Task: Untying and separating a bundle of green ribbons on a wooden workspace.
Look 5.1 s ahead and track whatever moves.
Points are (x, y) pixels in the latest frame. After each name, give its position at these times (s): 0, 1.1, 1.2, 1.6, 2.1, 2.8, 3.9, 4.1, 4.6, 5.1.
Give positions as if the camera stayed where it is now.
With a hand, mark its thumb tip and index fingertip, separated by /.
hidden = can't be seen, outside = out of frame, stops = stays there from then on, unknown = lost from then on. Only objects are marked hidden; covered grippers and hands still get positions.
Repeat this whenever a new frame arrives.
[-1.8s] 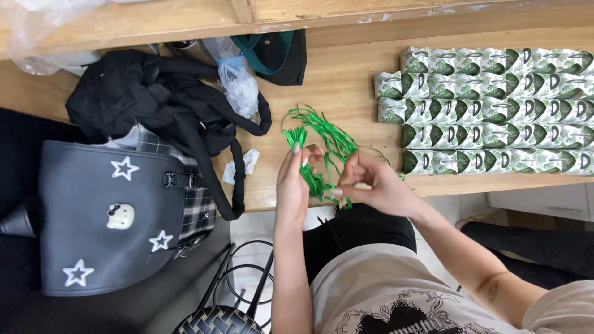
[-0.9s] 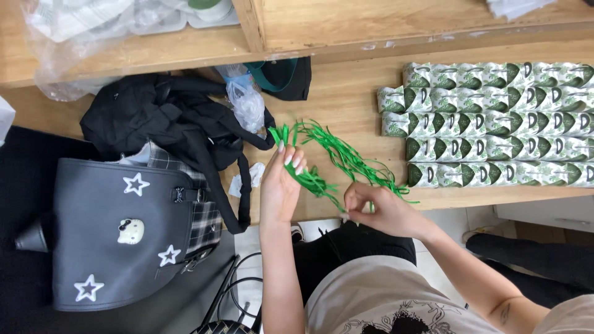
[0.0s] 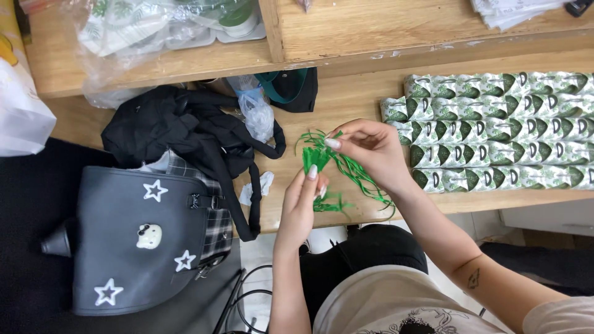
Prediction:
bundle of green ribbons: (315, 167) (311, 164) (309, 166) (314, 180) (282, 210) (421, 302) (376, 166) (369, 170) (301, 190) (253, 217)
left hand: (311, 170)/(320, 189) (307, 169)/(323, 183) (305, 168)/(324, 180) (312, 186)/(324, 201) (283, 223)/(297, 243) (313, 286)/(330, 288) (372, 165)/(390, 165) (368, 169)/(386, 173) (297, 190)/(313, 193) (246, 219)/(263, 221)
right hand: (336, 145)/(334, 137) (313, 162)/(314, 155) (315, 165)/(316, 158) (320, 173)/(322, 166) (349, 139)/(345, 136) (316, 132)/(317, 129) (396, 161)/(395, 153) (376, 161)/(374, 153) (336, 109)/(330, 110) (312, 157)/(315, 152)

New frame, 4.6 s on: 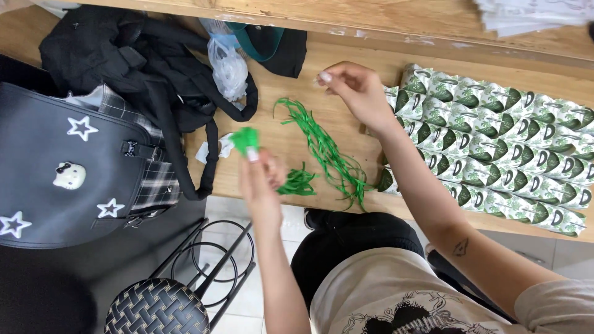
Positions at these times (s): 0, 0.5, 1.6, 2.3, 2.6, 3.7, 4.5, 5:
bundle of green ribbons: (260, 158) (200, 172) (245, 154) (305, 154) (303, 160) (258, 175) (268, 154) (289, 176)
single green ribbon: hidden hidden hidden hidden hidden (280, 108) (297, 150) (305, 184)
left hand: (255, 156)/(272, 164) (190, 172)/(210, 180) (238, 149)/(255, 153) (304, 158)/(319, 154) (303, 164)/(324, 157) (266, 176)/(275, 186) (269, 156)/(287, 164) (284, 184)/(301, 171)
right hand: (325, 79)/(319, 80) (301, 131)/(305, 126) (299, 140)/(293, 137) (316, 167)/(313, 161) (314, 162)/(311, 155) (283, 111)/(286, 107) (309, 156)/(308, 162) (313, 184)/(316, 191)

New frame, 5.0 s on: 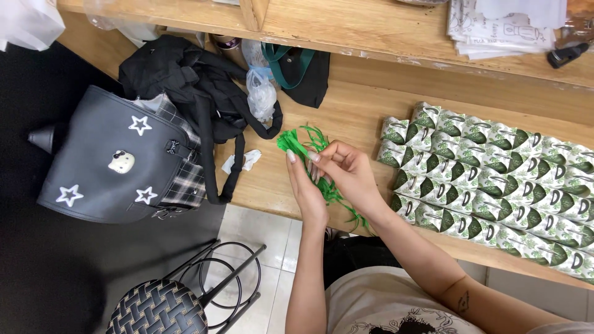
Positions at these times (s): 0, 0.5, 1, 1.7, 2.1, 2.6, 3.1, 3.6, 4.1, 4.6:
bundle of green ribbons: (297, 151) (296, 154) (252, 168) (226, 174) (228, 172) (224, 161) (247, 138) (276, 138) (263, 144) (247, 156)
single green ribbon: (309, 158) (311, 161) (295, 180) hidden hidden hidden hidden hidden hidden hidden
single green ribbon: hidden hidden hidden hidden (289, 129) (298, 111) (322, 158) (284, 139) hidden hidden
left hand: (292, 155)/(308, 149) (296, 155)/(311, 158) (233, 161)/(252, 162) (202, 168)/(218, 177) (213, 167)/(227, 175) (223, 155)/(232, 153) (244, 138)/(259, 149) (275, 136)/(295, 141) (265, 147)/(279, 157) (244, 154)/(257, 165)
right hand: (316, 158)/(318, 164) (315, 165)/(316, 168) (314, 185)/(313, 197) (311, 156)/(312, 151) (289, 144)/(290, 141) (299, 97)/(299, 92) (345, 156)/(344, 144) (278, 125)/(274, 120) (282, 109)/(279, 107) (327, 171)/(331, 168)

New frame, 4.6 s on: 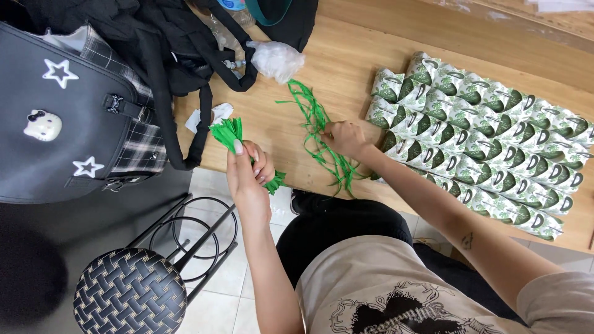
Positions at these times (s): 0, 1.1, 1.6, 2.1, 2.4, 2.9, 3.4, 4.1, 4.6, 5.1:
bundle of green ribbons: (239, 147) (244, 127) (310, 120) (297, 130) (289, 127) (239, 142) (260, 144) (288, 149) (299, 179) (292, 159)
single green ribbon: hidden hidden hidden hidden hidden (312, 156) (294, 118) (320, 157) (332, 198) (344, 189)
left hand: (236, 144)/(254, 157) (238, 117)/(257, 131) (312, 124)/(333, 117) (299, 130)/(320, 141) (289, 133)/(304, 146) (238, 140)/(255, 153) (263, 139)/(272, 150) (306, 135)/(307, 141) (327, 174)/(326, 171) (304, 158)/(314, 142)
right hand: (321, 141)/(326, 137) (328, 139)/(324, 133) (322, 129)/(320, 119) (301, 115)/(300, 103) (301, 90)/(298, 83) (311, 143)/(301, 138) (306, 125)/(307, 128) (332, 173)/(333, 176) (351, 197)/(343, 166) (356, 182)/(350, 176)

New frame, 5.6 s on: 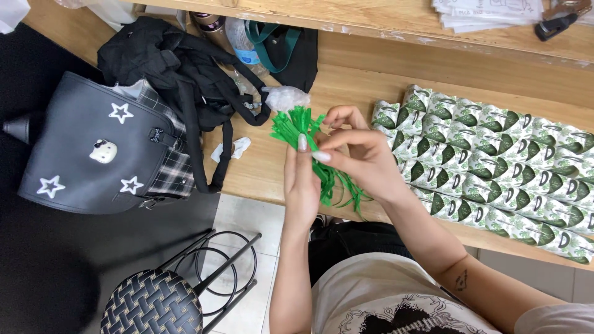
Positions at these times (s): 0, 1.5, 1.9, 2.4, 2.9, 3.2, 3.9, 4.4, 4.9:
bundle of green ribbons: (303, 139) (251, 164) (257, 165) (272, 168) (312, 145) (307, 145) (261, 132) (192, 142) (201, 171)
loose tangle of green ribbons: (342, 178) (342, 178) (342, 178) (326, 151) (341, 180) (341, 180) (341, 180) (331, 159) (331, 156)
left hand: (299, 143)/(312, 129) (245, 160)/(259, 177) (251, 160)/(263, 176) (263, 160)/(276, 175) (310, 148)/(325, 152) (308, 144)/(322, 140) (258, 126)/(274, 144) (159, 136)/(189, 154) (178, 165)/(204, 180)
right hand: (321, 162)/(319, 153) (342, 202)/(342, 198) (340, 196)/(339, 193) (343, 170)/(338, 168) (327, 156)/(326, 148) (317, 144)/(315, 135) (305, 167)/(290, 153) (329, 178)/(330, 176) (336, 187)/(340, 186)

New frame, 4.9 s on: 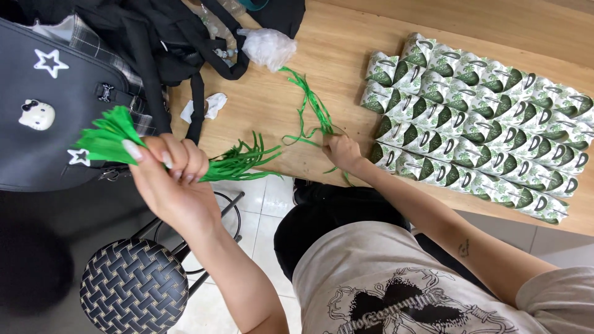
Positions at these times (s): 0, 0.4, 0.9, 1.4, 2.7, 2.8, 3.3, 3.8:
bundle of green ribbons: (162, 156) (205, 142) (291, 112) (308, 113) (256, 131) (266, 131) (286, 132) (286, 138)
loose tangle of green ribbons: (319, 113) (325, 129) stops
single green ribbon: hidden hidden hidden hidden (316, 138) (310, 127) (318, 120) (325, 110)
left hand: (125, 151)/(168, 167) (183, 132)/(209, 145) (299, 114)/(309, 127) (316, 125)/(336, 115) (281, 124)/(271, 136) (293, 130)/(282, 115) (319, 130)/(309, 128) (321, 138)/(317, 140)
right hand: (324, 148)/(327, 147) (338, 143)/(340, 146) (340, 185)/(330, 146) (324, 133)/(322, 121) (311, 131)/(310, 128) (311, 128)/(309, 122) (325, 118)/(320, 108) (341, 85)/(319, 70)

